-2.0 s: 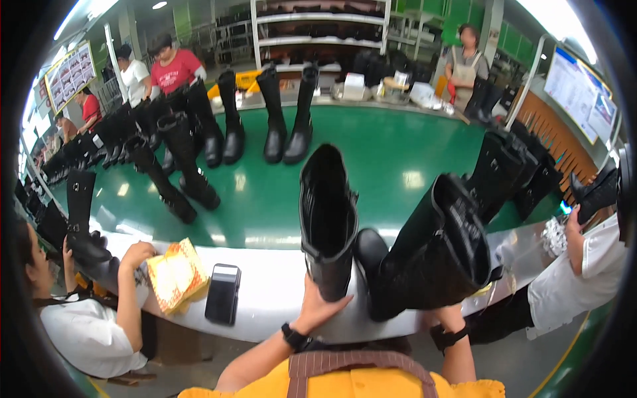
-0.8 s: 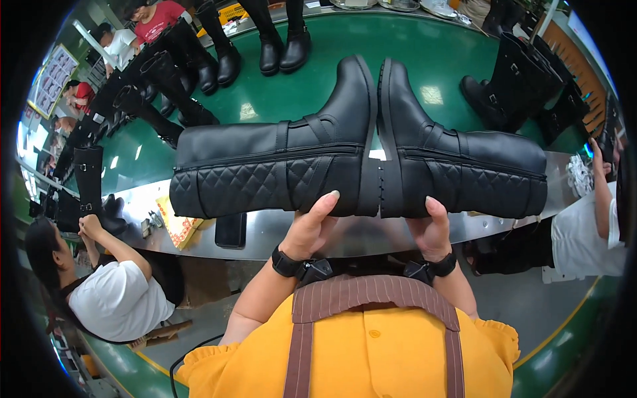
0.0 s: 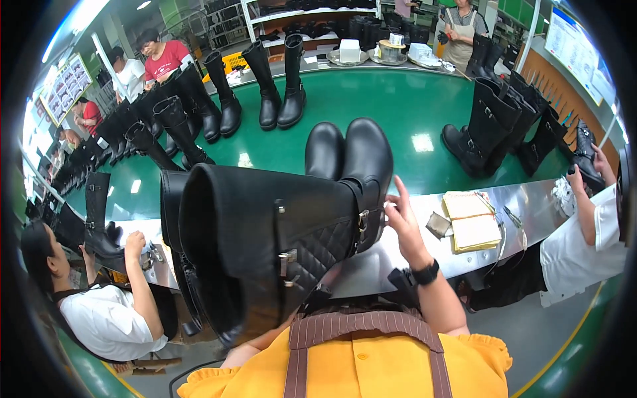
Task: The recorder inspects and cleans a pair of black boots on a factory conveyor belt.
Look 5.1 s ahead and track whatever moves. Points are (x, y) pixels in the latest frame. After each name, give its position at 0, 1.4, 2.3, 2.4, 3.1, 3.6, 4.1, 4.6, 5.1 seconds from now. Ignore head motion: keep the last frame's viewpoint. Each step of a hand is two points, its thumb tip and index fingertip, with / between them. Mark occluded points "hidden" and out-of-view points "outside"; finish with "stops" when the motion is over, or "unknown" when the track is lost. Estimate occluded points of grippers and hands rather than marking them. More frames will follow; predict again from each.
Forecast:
tall black buckled boot: (320, 159) (317, 129) (329, 117) (329, 118) (376, 67) (393, 86) (392, 158) (374, 152) (384, 140)
tall black buckled boot: (289, 229) (375, 126) (390, 118) (391, 120) (378, 167) (395, 176) (417, 190) (395, 181) (409, 172)
left hand: (350, 258)/(348, 228) (299, 183)/(320, 176) (304, 194)/(318, 184) (305, 194)/(321, 185) unknown
right hand: (382, 211)/(387, 181) (414, 184)/(397, 181) (420, 199)/(403, 191) (418, 200)/(400, 192) (368, 261)/(348, 218) (380, 249)/(376, 202) (418, 234)/(412, 227) (412, 216)/(407, 196) (413, 210)/(414, 195)

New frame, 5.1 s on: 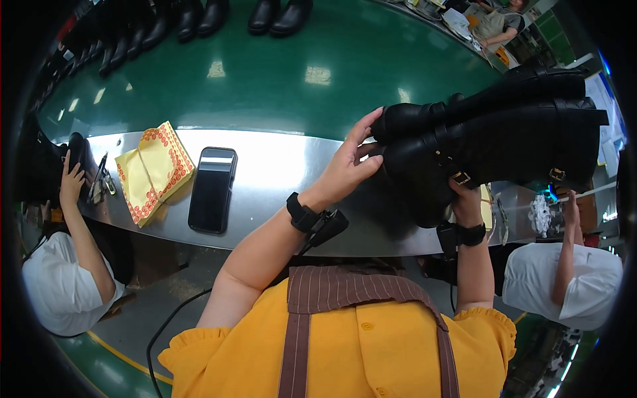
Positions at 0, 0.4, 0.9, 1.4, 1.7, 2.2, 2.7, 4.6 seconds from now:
tall black buckled boot: (468, 104) (469, 105) outside (406, 5) (395, 3) stops
tall black buckled boot: (483, 151) (480, 151) (412, 9) (369, 0) outside stops
left hand: (381, 161)/(375, 109) (365, 143)/(355, 103) (326, 139)/(331, 134) (325, 147)/(331, 145) (331, 145)/(336, 143) (332, 137)/(339, 136) (333, 138)/(335, 138) (346, 159)/(345, 178)
right hand: (445, 179)/(448, 163) (443, 177)/(444, 161) (398, 15)/(415, 23) (359, 45)/(374, 39) (384, 89)/(392, 78) (423, 225)/(430, 233) (408, 226)/(418, 240) (413, 221)/(418, 235)

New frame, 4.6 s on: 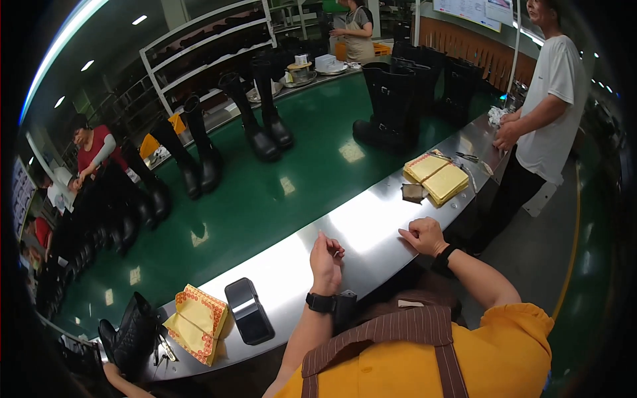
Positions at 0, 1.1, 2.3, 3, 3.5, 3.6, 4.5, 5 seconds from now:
tall black buckled boot: (386, 107) (386, 107) (386, 107) (380, 108) (330, 171) (313, 187) (302, 196) (289, 221)
tall black buckled boot: (416, 95) (416, 95) (416, 95) (404, 97) (375, 108) (385, 117) (394, 168) (402, 160)
left hand: (320, 233)/(329, 245) (320, 236)/(319, 235) (328, 221)/(332, 221) (335, 220)/(337, 220) (381, 229)/(324, 195) (379, 229)/(342, 201) (340, 242)/(325, 217) (338, 255)/(320, 242)
right hand: (403, 232)/(417, 237) (398, 233)/(408, 238) (418, 185)/(420, 172) (400, 88)/(405, 72) (371, 168)/(368, 140) (376, 198)/(358, 162) (391, 229)/(388, 209) (402, 207)/(404, 201)

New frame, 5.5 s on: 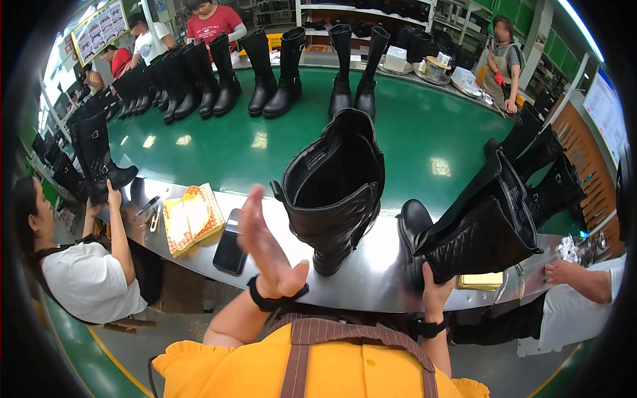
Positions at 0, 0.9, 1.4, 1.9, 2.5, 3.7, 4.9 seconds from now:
tall black buckled boot: (333, 194) (357, 195) (326, 198) (319, 190) (284, 204) (336, 224) (307, 189)
left hand: (312, 255)/(255, 203) (349, 233)/(335, 235) (334, 270)/(312, 225) (341, 257)/(335, 235) (321, 245)/(327, 230) (338, 267)/(339, 244) (327, 245)/(316, 235)
right hand: (427, 264)/(440, 256) (420, 266)/(436, 256) (420, 271)/(433, 257) (437, 290)/(466, 274) (371, 254)/(374, 249) (418, 246)/(409, 279) (419, 276)/(444, 255)

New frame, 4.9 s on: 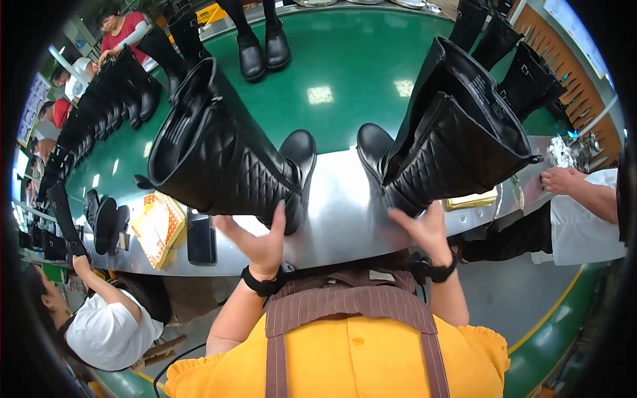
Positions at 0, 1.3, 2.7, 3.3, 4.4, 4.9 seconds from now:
tall black buckled boot: (234, 154) (234, 154) (238, 121) (242, 135) (237, 226) (245, 234)
tall black buckled boot: (448, 139) (444, 133) (391, 97) (383, 107) (310, 231) (330, 259)
left hand: (277, 206)/(260, 199) (410, 153)/(409, 195) (278, 132)/(297, 121) (291, 148)/(301, 136) (251, 145)/(313, 150) (261, 145)/(326, 160)
right hand: (397, 210)/(419, 179) (387, 214)/(391, 186) (381, 123)/(357, 118) (365, 139)/(346, 136) (370, 172)/(376, 147) (322, 74)/(325, 76)

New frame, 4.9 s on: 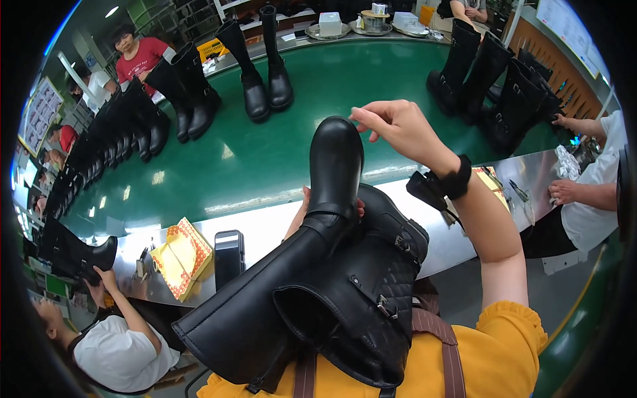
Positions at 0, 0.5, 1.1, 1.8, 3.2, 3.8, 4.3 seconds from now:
tall black buckled boot: (279, 269) (277, 271) (211, 179) (303, 119) (388, 196) (324, 21) (330, 39)
tall black buckled boot: (363, 289) (363, 289) (343, 197) (360, 111) (393, 259) (289, 50) (294, 43)
left hand: (292, 182)/(354, 196) (295, 182)/(356, 194) (299, 170)/(340, 172) (291, 170)/(317, 160) (361, 199)/(385, 194) (338, 196)/(350, 194) (337, 197)/(347, 196)
right hand: (359, 117)/(357, 118) (387, 183)/(383, 168) (412, 186)/(391, 191) (412, 159)/(394, 159) (417, 210)/(384, 186) (319, 77)/(338, 56) (339, 149)/(341, 132)

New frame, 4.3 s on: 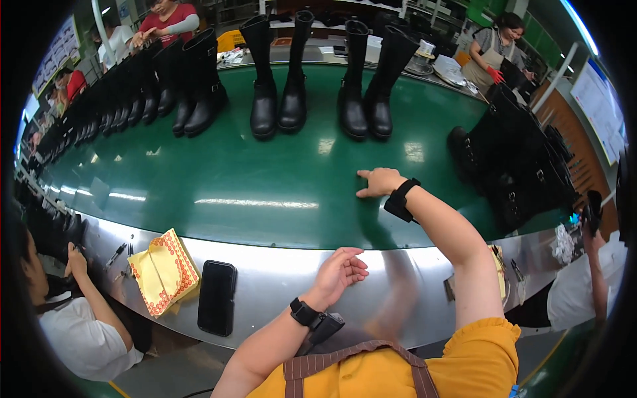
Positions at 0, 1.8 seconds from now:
tall black buckled boot: (483, 134) (335, 190)
left hand: (350, 253)/(360, 253) (364, 287)/(357, 257)
right hand: (359, 194)/(364, 174) (509, 378)/(584, 320)

